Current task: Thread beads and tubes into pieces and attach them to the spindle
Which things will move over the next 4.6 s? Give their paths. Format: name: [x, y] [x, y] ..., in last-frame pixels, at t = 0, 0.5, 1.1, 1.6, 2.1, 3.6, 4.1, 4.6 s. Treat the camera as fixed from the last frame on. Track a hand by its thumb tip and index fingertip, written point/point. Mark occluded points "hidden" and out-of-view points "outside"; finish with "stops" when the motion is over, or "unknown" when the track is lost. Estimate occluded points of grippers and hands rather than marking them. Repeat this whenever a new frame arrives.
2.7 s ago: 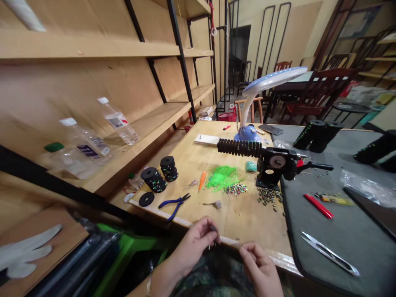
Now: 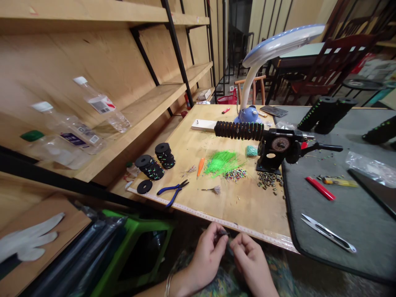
left hand: [229, 236]/[226, 240] [227, 240]/[228, 243] [231, 246]/[228, 243] [230, 244]/[228, 247] [226, 232]/[222, 234] [227, 230]/[224, 235] [228, 234]/[222, 239] [225, 235]/[222, 239]
right hand: [229, 239]/[235, 251] [231, 237]/[230, 241] [236, 232]/[237, 242] [236, 234]/[237, 243] [230, 244]/[234, 253] [233, 239]/[232, 247] [228, 241]/[231, 253] [227, 241]/[233, 251]

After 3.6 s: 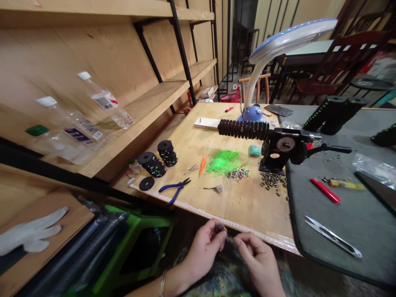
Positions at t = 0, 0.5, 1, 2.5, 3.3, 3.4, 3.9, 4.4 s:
thin fishing line with beads: [231, 238] [228, 239] [228, 239] [227, 239] [228, 239] [228, 239] [228, 232] [230, 230]
right hand: [234, 239]/[233, 247] [229, 240]/[232, 253] [228, 241]/[234, 251] [228, 240]/[233, 253] [228, 241]/[234, 253] [229, 240]/[234, 252] [229, 233]/[228, 239] [231, 230]/[230, 240]

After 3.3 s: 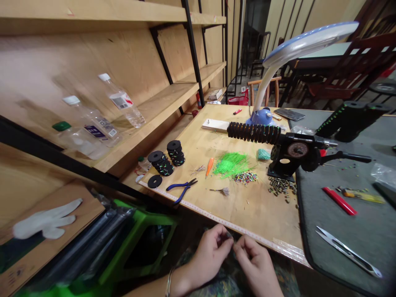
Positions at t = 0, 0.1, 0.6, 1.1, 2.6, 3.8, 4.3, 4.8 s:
thin fishing line with beads: [234, 243] [234, 243] [234, 236] [236, 234] [233, 243] [238, 239] [237, 241] [235, 242]
right hand: [234, 245]/[239, 258] [234, 244]/[239, 257] [235, 237]/[233, 244] [237, 235]/[236, 244] [234, 245]/[240, 256] [242, 235]/[241, 245] [240, 238]/[239, 248] [237, 243]/[236, 251]

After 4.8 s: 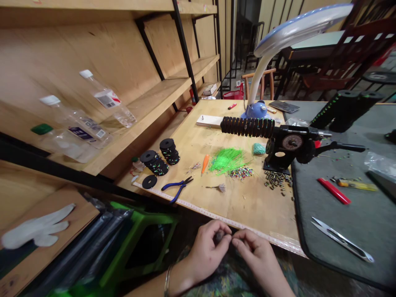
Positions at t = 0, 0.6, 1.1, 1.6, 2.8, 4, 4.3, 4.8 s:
small grey bundle with white stem: [220, 237] [214, 221] [217, 228] [218, 223] hidden [208, 174] stops
thin fishing line with beads: [232, 238] [238, 240] [239, 232] [236, 232] hidden hidden hidden [241, 228]
small dark metal tube: hidden hidden hidden hidden hidden hidden [273, 172] [240, 218]
left hand: [229, 237]/[230, 238] [220, 217]/[220, 220] [234, 234]/[234, 233] [234, 223]/[231, 231] [206, 177]/[212, 164] [265, 185]/[267, 189] [268, 180]/[271, 185] [241, 214]/[238, 214]
right hand: [234, 239]/[233, 246] [242, 247]/[248, 254] [243, 236]/[245, 248] [254, 227]/[249, 213] [260, 226]/[256, 230] [264, 229]/[259, 234] [266, 228]/[260, 233] [245, 229]/[241, 237]

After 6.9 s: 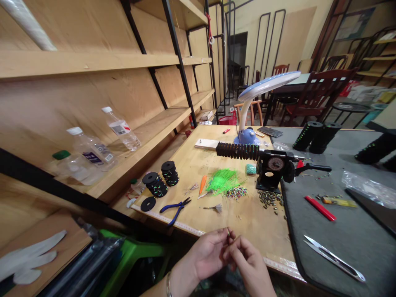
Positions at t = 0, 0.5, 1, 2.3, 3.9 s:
thin fishing line with beads: [231, 242] [231, 242] [232, 242] [231, 238] [224, 245]
left hand: [230, 229]/[233, 235] [229, 230]/[232, 235] [229, 230]/[233, 235] [233, 233]/[232, 236] [212, 269]/[208, 273]
right hand: [229, 244]/[230, 258] [229, 244]/[230, 258] [230, 244]/[230, 258] [230, 239]/[230, 250] [236, 209]/[227, 207]

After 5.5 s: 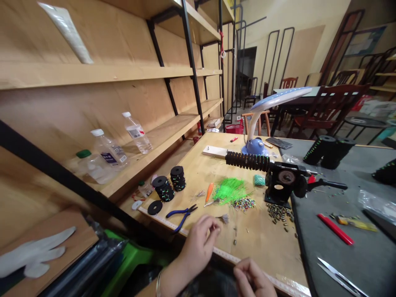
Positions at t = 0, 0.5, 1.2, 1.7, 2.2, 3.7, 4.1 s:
small grey bundle with white stem: [212, 202] [216, 220] [225, 256] [231, 276] [233, 272] [233, 276] [234, 277]
thin fishing line with beads: hidden hidden [238, 259] [238, 267] stops
left hand: [218, 228]/[221, 234] [210, 200]/[217, 196] [235, 259]/[229, 260] [243, 277]/[233, 281] [242, 269]/[236, 279] [239, 266]/[236, 277] [238, 266]/[236, 276]

